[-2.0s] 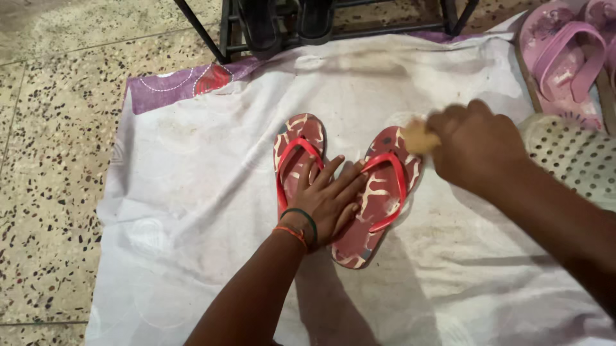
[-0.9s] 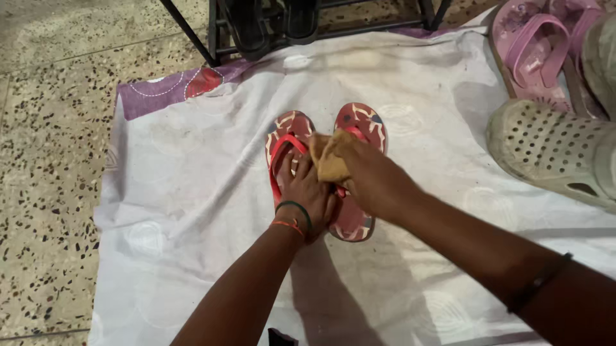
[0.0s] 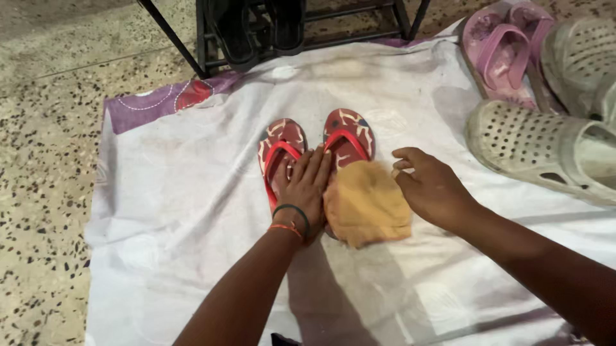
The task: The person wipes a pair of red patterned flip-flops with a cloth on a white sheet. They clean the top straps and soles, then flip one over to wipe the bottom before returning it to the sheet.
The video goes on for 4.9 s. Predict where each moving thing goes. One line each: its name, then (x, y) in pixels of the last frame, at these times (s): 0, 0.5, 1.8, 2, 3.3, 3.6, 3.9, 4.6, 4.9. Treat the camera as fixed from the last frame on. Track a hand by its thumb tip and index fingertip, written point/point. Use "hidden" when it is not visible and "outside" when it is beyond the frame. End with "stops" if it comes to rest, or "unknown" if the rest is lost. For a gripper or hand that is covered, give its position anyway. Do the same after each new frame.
yellow-brown cloth: (368, 204) (360, 197) (360, 171) (357, 167) (344, 205) (387, 239) (385, 106) (399, 138) (324, 129)
red patterned flip-flop: (348, 159) (349, 162) (349, 170) (347, 173) (351, 171) (353, 174) stops
left hand: (324, 194)/(326, 151) (331, 187)/(328, 148) (333, 202)/(328, 150) (333, 196)/(330, 148) (322, 193)/(330, 149) (333, 187)/(331, 149) (354, 204)/(341, 160) (350, 198)/(335, 159) (352, 195)/(343, 159)
right hand: (393, 173)/(392, 152) (354, 230)/(345, 180) (350, 221)/(352, 189) (355, 206)/(352, 176) (362, 225)/(335, 205) (401, 231)/(373, 232) (393, 122)/(382, 99) (397, 125)/(390, 112) (342, 147)/(325, 125)

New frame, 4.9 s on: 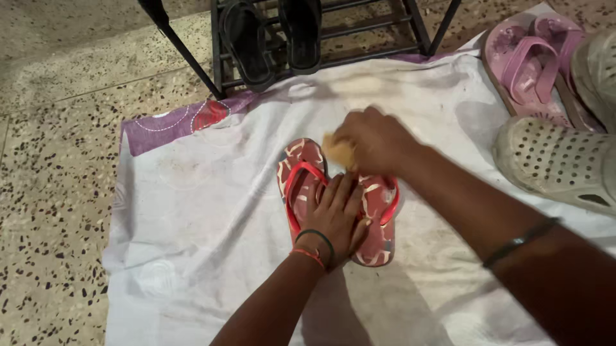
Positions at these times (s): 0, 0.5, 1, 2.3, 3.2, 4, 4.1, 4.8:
yellow-brown cloth: (339, 150) (356, 144) (372, 167) (363, 242) (418, 235) (297, 231) (299, 228) (308, 259)
red patterned flip-flop: (375, 200) (375, 199) (372, 200) (382, 215) (387, 230) stops
red patterned flip-flop: (303, 193) (303, 193) (303, 193) (303, 193) (310, 223) (314, 234) (309, 222) (312, 205)
left hand: (369, 220)/(359, 181) (367, 222)/(352, 182) (367, 222)/(347, 182) (340, 212)/(340, 170) (341, 215)/(353, 184) (272, 214)/(297, 167) (277, 214)/(302, 177) (288, 199)/(309, 164)
right hand: (358, 169)/(341, 147) (371, 160)/(362, 138) (392, 186)/(377, 166) (374, 270)/(361, 239) (452, 243)/(424, 223) (315, 245)/(293, 212) (300, 247)/(284, 219) (308, 266)/(303, 256)

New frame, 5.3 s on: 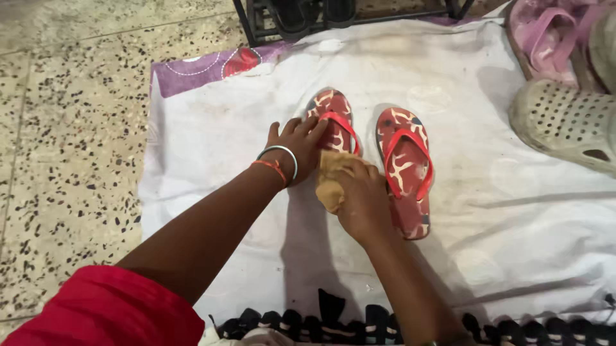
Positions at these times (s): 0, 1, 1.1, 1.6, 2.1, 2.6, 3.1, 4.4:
yellow-brown cloth: (333, 181) (331, 211) (342, 189) (331, 124) (335, 170) (306, 138) (312, 136) (310, 175)
red patterned flip-flop: (335, 146) (328, 163) (318, 169) (322, 173) (321, 168) (322, 176) (321, 176) (320, 165)
left hand: (316, 152)/(324, 118) (312, 161)/(304, 144) (309, 160)/(299, 143) (332, 208)/(298, 152) (330, 207)/(300, 153) (329, 209)/(317, 178) (328, 209)/(311, 166) (309, 228)/(287, 191)
right hand: (341, 197)/(328, 173) (358, 189)/(343, 179) (374, 183)/(358, 168) (344, 151)/(335, 117) (337, 171)/(337, 172) (309, 157)/(300, 141) (314, 139)/(308, 131) (308, 202)/(306, 177)

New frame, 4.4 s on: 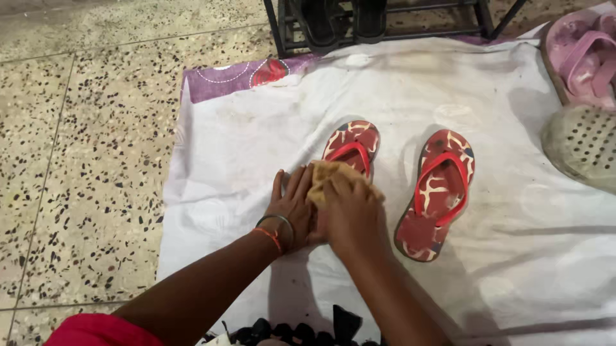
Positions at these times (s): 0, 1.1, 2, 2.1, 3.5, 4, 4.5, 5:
yellow-brown cloth: (334, 183) (324, 210) (341, 169) (337, 172) (403, 190) (354, 146) (350, 130) (385, 137)
red patterned flip-flop: (344, 173) (347, 174) (345, 173) (344, 171) (348, 185) (344, 185) (347, 182) (347, 178)
left hand: (329, 236)/(308, 197) (316, 176)/(324, 165) (322, 232)/(322, 167) (320, 234)/(321, 170) (337, 237)/(331, 154) (358, 208)/(330, 152) (358, 208)/(334, 158) (357, 205)/(328, 155)
right hand: (330, 210)/(329, 185) (326, 229)/(321, 213) (323, 207)/(326, 163) (320, 216)/(320, 173) (411, 152)/(404, 165) (358, 154)/(359, 144) (357, 154)/(345, 140) (385, 155)/(385, 138)

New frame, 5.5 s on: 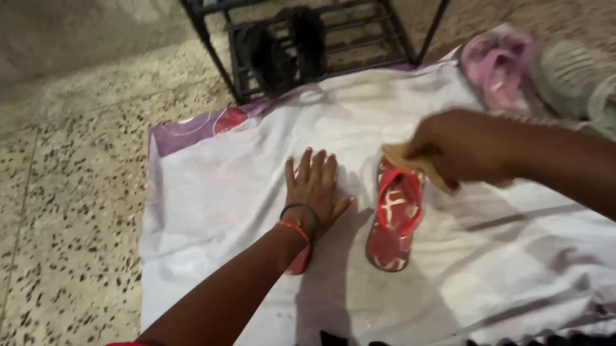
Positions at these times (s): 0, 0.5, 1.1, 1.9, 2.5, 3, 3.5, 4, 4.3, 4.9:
yellow-brown cloth: (419, 163) (436, 219) (372, 191) (413, 164) (403, 182) (383, 145) (363, 144) (424, 205) (439, 184) (450, 202)
red patterned flip-flop: (396, 210) (397, 213) (383, 196) (389, 198) (389, 194) (391, 199) (387, 196) (384, 198) (387, 201) (387, 208)
left hand: (349, 201)/(331, 158) (402, 195)/(401, 169) (351, 155)/(345, 163) (397, 212)/(349, 162) (406, 220)/(354, 171) (405, 219)/(387, 182) (407, 218)/(384, 177) (402, 219)/(373, 174) (399, 220)/(371, 184) (390, 203)/(375, 174)
right hand: (430, 162)/(414, 156) (448, 220)/(430, 218) (379, 200)/(362, 186) (417, 172)/(404, 164) (414, 187)/(404, 183) (356, 163)/(350, 162) (370, 158)/(363, 141) (440, 188)/(430, 195) (470, 181)/(445, 180) (485, 213)/(450, 197)

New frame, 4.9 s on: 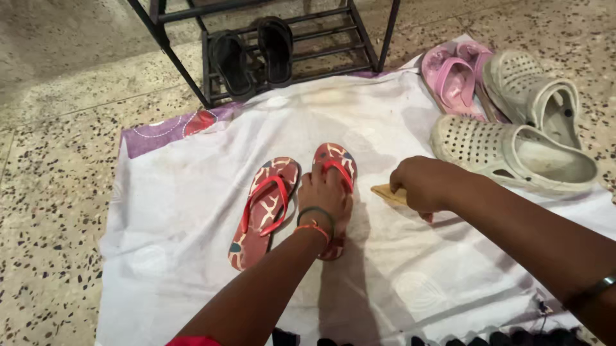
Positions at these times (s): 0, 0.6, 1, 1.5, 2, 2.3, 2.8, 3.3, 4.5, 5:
yellow-brown cloth: (395, 196) (390, 196) (383, 149) (342, 139) (336, 125) (360, 199) (357, 189) (392, 190) (390, 169) (351, 174)
red patterned flip-flop: (334, 200) (332, 202) (335, 192) (349, 192) (347, 188) (338, 177) (333, 173) (334, 179) (337, 203) (326, 207)
left hand: (346, 199)/(332, 171) (338, 188)/(343, 168) (326, 177)/(333, 157) (332, 175)/(338, 161) (320, 192)/(327, 183) (317, 188)/(325, 172) (312, 184)/(319, 170) (315, 187)/(316, 175) (335, 205)/(327, 174) (308, 194)/(317, 171)
right hand: (424, 205)/(397, 191) (419, 206)/(390, 188) (393, 151)/(377, 133) (364, 143)/(338, 120) (363, 137)/(333, 120) (374, 225)/(360, 224) (368, 215)/(356, 209) (415, 201)/(397, 196) (387, 154)/(356, 138) (360, 171)/(335, 151)

